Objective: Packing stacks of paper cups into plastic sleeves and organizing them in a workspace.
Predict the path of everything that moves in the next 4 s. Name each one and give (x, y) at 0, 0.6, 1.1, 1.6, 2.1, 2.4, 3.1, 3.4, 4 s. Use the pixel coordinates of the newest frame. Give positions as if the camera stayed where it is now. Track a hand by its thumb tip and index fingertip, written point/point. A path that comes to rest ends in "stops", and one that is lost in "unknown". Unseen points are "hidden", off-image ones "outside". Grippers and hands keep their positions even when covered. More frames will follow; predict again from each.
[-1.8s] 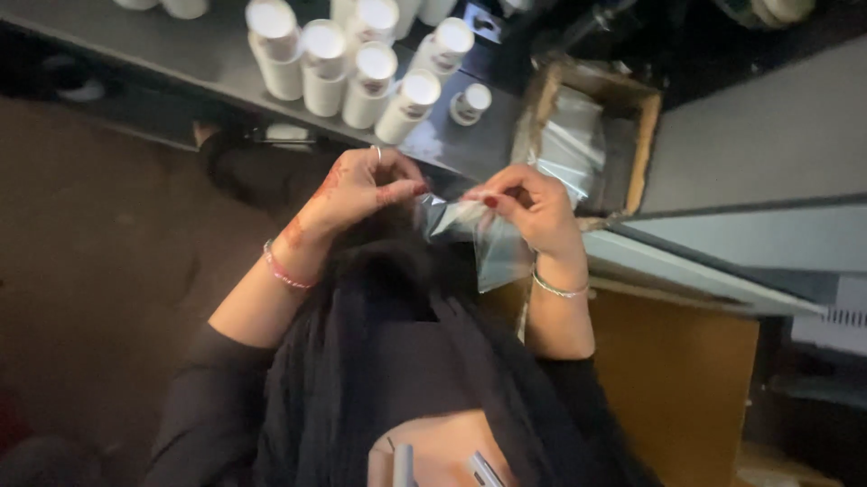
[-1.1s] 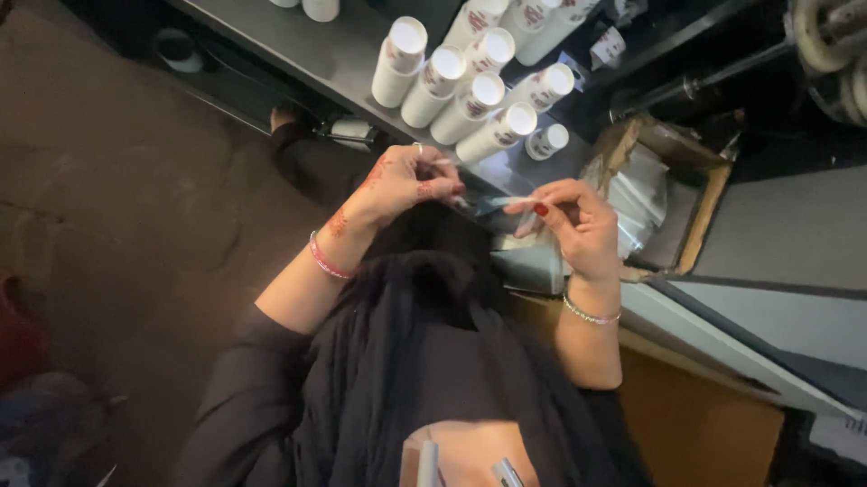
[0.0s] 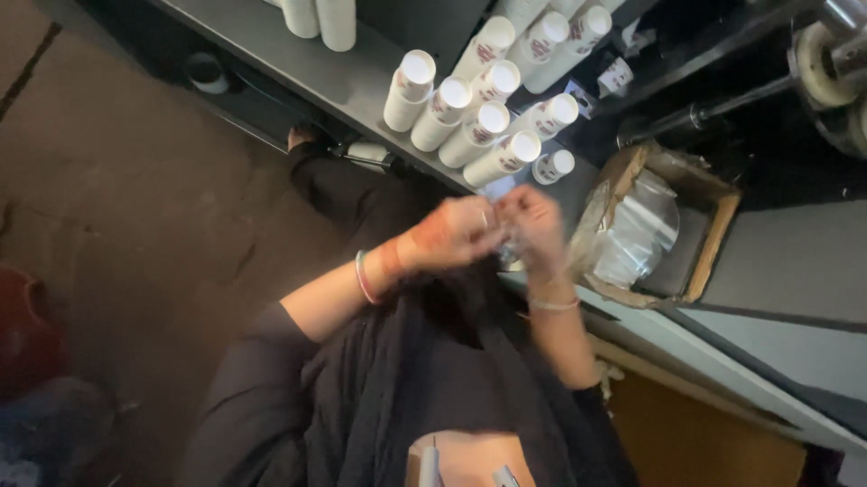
clear plastic sleeve: (507, 241) (476, 231) (497, 264) (595, 316) hidden hidden hidden hidden hidden
stack of white paper cups: (501, 158) (471, 224) (491, 270) (589, 323) hidden hidden hidden hidden hidden
clear plastic sleeve: hidden hidden hidden hidden hidden (673, 210) (526, 294) (512, 284) (511, 305)
left hand: (503, 241)/(491, 236) (453, 193)/(453, 191) (492, 226)/(504, 220) (501, 222)/(498, 222) (484, 215)/(480, 215) (531, 227)/(529, 217) (508, 253)/(507, 243) (503, 240)/(501, 233) (495, 234)/(503, 231)
right hand: (511, 201)/(512, 202) (497, 191)/(496, 177) (525, 215)/(531, 212) (595, 298)/(600, 295) (660, 208)/(652, 200) (631, 234)/(623, 232) (537, 254)/(530, 243) (517, 260)/(534, 263) (532, 291)/(559, 293)

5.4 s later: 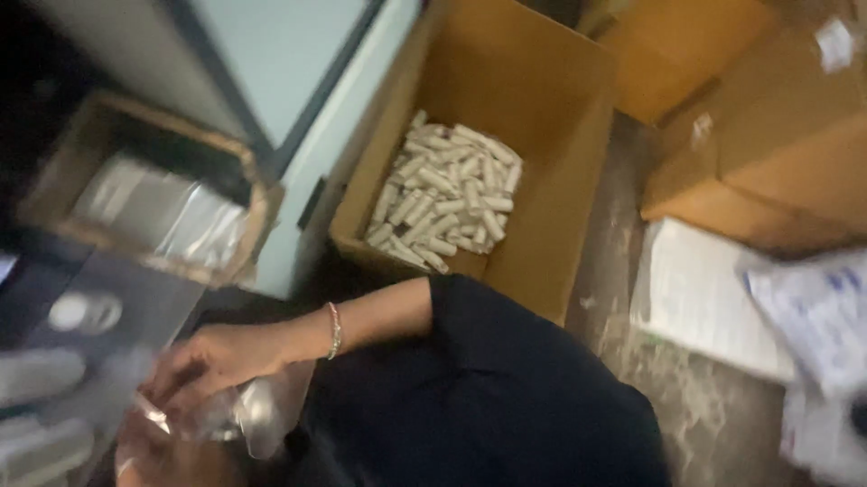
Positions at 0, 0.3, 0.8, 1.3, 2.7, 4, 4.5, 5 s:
stack of white paper cups: (38, 376) (38, 376) (38, 376) outside (327, 209) hidden hidden hidden
clear plastic sleeve: (237, 410) (215, 410) (267, 383) outside (311, 215) hidden hidden hidden
clear plastic sleeve: hidden hidden hidden (181, 388) (180, 435) (140, 471) (89, 475) (159, 434)
clear plastic sleeve: hidden hidden hidden hidden hidden hidden outside (184, 468)
right hand: (180, 402)/(157, 401) (175, 337)/(172, 341) (145, 337)/(157, 330) outside (256, 215)/(254, 199) (10, 397)/outside (88, 461)/(99, 427) (57, 458)/(87, 458)

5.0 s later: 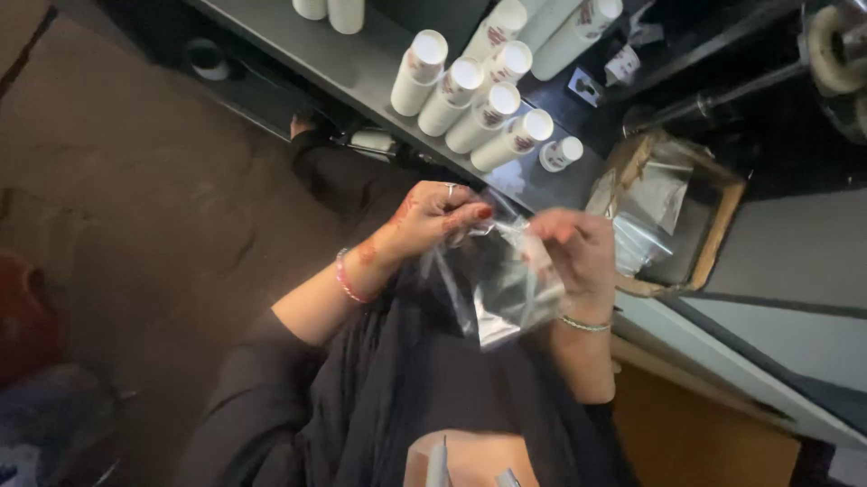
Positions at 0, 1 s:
clear plastic sleeve: (512, 277) (564, 221)
clear plastic sleeve: (447, 277) (462, 266)
left hand: (490, 218)/(485, 225) (512, 177)/(519, 180)
right hand: (543, 237)/(520, 243) (562, 146)/(564, 160)

